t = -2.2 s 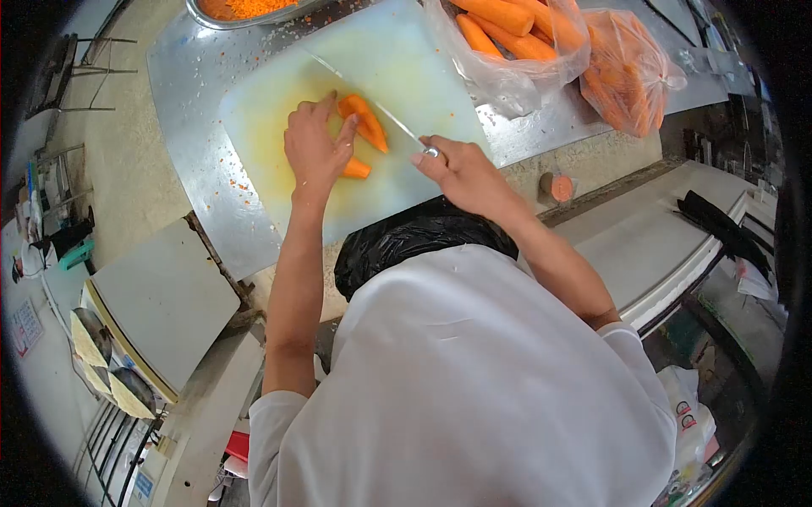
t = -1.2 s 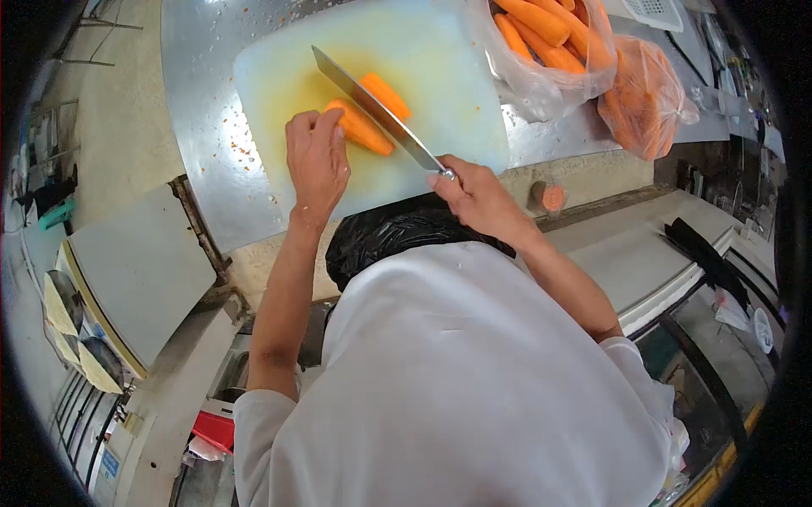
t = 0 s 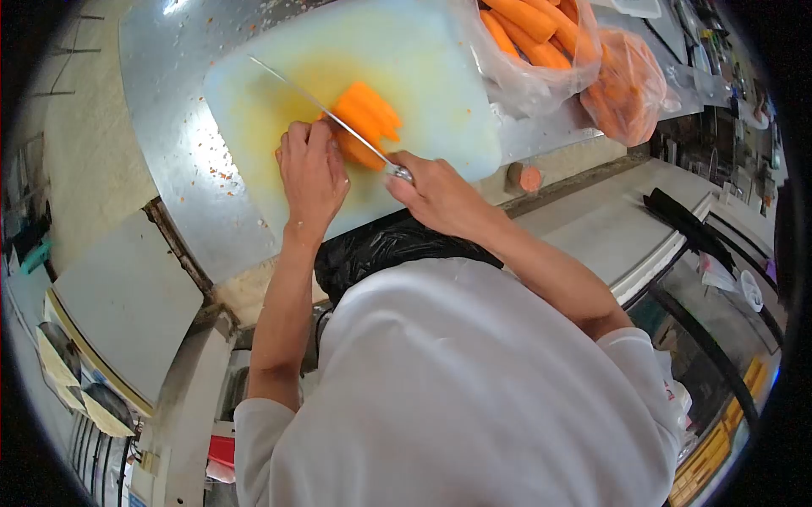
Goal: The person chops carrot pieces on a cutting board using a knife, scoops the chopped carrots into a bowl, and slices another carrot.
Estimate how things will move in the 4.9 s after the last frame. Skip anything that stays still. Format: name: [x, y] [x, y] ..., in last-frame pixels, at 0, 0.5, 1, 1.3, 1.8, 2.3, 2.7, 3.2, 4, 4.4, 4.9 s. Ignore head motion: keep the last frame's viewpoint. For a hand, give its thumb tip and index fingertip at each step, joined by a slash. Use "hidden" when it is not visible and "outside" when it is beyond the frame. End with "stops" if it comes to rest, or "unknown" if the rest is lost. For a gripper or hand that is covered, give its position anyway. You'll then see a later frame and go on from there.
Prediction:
steel cleaver with wooden handle: [326, 112] [326, 112] [321, 115] [342, 129] [345, 133] [338, 132] [321, 125] [315, 126] [296, 115] [309, 122] [300, 123]
left hand: [330, 143]/[328, 126] [329, 144]/[328, 130] [328, 143]/[327, 132] [328, 146]/[328, 132] [327, 146]/[330, 132] [322, 147]/[328, 135] [317, 152]/[324, 136] [317, 151]/[322, 139] [313, 152]/[317, 141] [314, 152]/[316, 144] [314, 153]/[315, 149]
right hand: [387, 178]/[392, 165] [386, 187]/[394, 176] [381, 182]/[389, 174] [406, 214]/[413, 200] [411, 221]/[415, 208] [402, 219]/[410, 211] [391, 212]/[400, 207] [386, 217]/[396, 210] [352, 185]/[369, 176] [366, 192]/[377, 180] [357, 194]/[367, 178]

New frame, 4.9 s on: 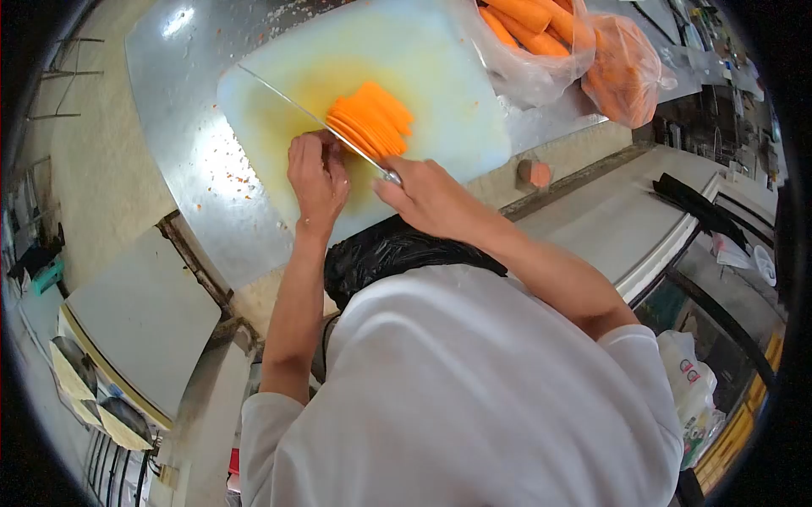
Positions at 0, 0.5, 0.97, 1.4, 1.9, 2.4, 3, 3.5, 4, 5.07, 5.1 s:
steel cleaver with wooden handle: [316, 120] [308, 121] [306, 124] [305, 118] [416, 58] [444, 67] [464, 62] [452, 76] [459, 80] [450, 58] [448, 57]
large peeled carrot piece: [365, 128] [365, 127] [365, 126] [364, 126] [374, 124] [378, 119] [368, 96] stops
small peeled carrot piece: hidden hidden hidden hidden hidden hidden hidden outside outside [330, 30] [309, 57]
left hand: [331, 151]/[332, 146] [326, 151]/[327, 145] [325, 151]/[326, 144] [326, 152]/[328, 144] [359, 116]/[339, 87] [415, 148]/[403, 94] [452, 37]/[437, 2] outside outside [328, 25]/[309, 3] [304, 49]/[284, 30]
right hand: [376, 186]/[384, 172] [369, 182]/[380, 171] [373, 189]/[382, 174] [366, 176]/[380, 170] [461, 145]/[462, 133] [478, 141]/[474, 134] [490, 133]/[481, 139] [482, 136]/[475, 132] [490, 129]/[479, 130] stops

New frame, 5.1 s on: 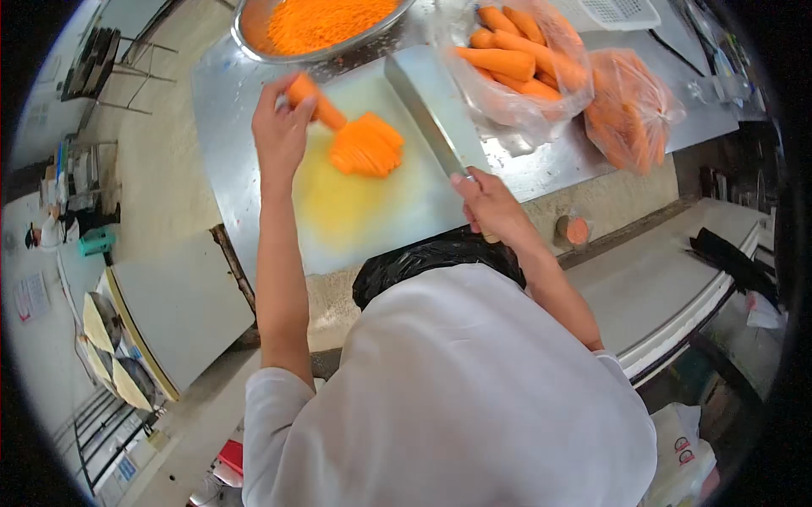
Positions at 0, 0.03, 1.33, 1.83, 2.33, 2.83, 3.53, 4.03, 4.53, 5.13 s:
steel cleaver with wooden handle: [425, 117] [424, 116] [336, 184] [322, 169] [317, 171] [319, 176] [319, 169] [323, 184] [305, 169] [306, 178]
small peeled carrot piece: [316, 103] [306, 122] [336, 186] [336, 189] [337, 190] [335, 190] [325, 191] [331, 191] stops
left hand: [316, 98]/[303, 80] [302, 116]/[290, 100] [324, 191]/[322, 171] [321, 191]/[320, 180] [323, 191]/[318, 180] [323, 187]/[318, 179] [309, 192]/[305, 184] stops
right hand: [450, 179]/[454, 187] [452, 179]/[455, 187] [381, 243]/[394, 234] [362, 217]/[375, 215] [357, 224]/[372, 222] [358, 231]/[375, 229] [359, 222]/[375, 218] [368, 239]/[384, 233] [346, 216]/[362, 213] [347, 231]/[367, 229]

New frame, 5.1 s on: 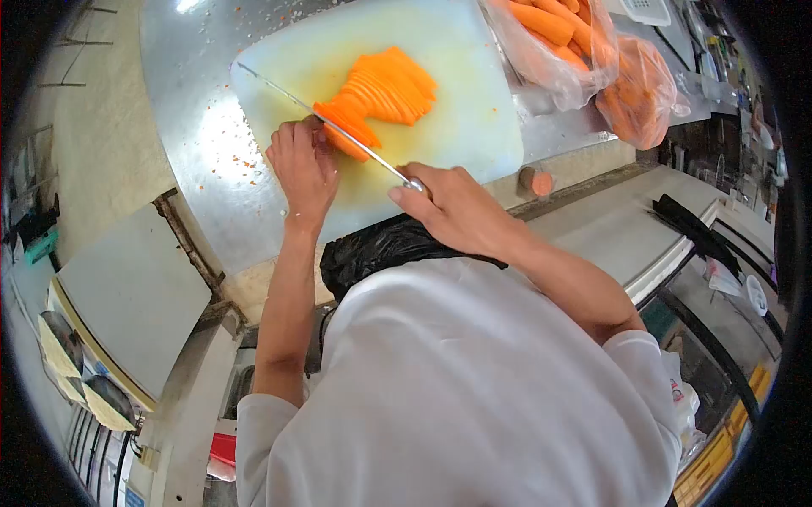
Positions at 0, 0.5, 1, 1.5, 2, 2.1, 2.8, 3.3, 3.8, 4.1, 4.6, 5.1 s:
steel cleaver with wooden handle: [326, 122] [331, 127] [325, 125] [316, 123] [312, 128] [322, 135] [306, 131] [300, 129] [296, 123] [399, 71] [442, 70] [442, 70]
thin carrot slice: hidden hidden [368, 150] [378, 136] stops
left hand: [316, 141]/[316, 131] [317, 139]/[318, 127] [316, 141]/[319, 131] [309, 150]/[310, 137] [307, 149]/[310, 138] [309, 147]/[311, 137] [306, 148]/[309, 139] [306, 146]/[306, 142] [306, 147]/[304, 141] [308, 135]/[299, 121] [342, 123]/[307, 93] [329, 133]/[302, 97]
right hand: [396, 193]/[406, 189] [398, 196]/[410, 192] [388, 193]/[397, 181] [377, 192]/[392, 191] [380, 204]/[393, 199] [392, 208]/[400, 199] [372, 197]/[389, 195] [363, 189]/[379, 185] [358, 183]/[372, 180] [465, 168]/[477, 157] [418, 161]/[433, 144] [399, 167]/[407, 164]

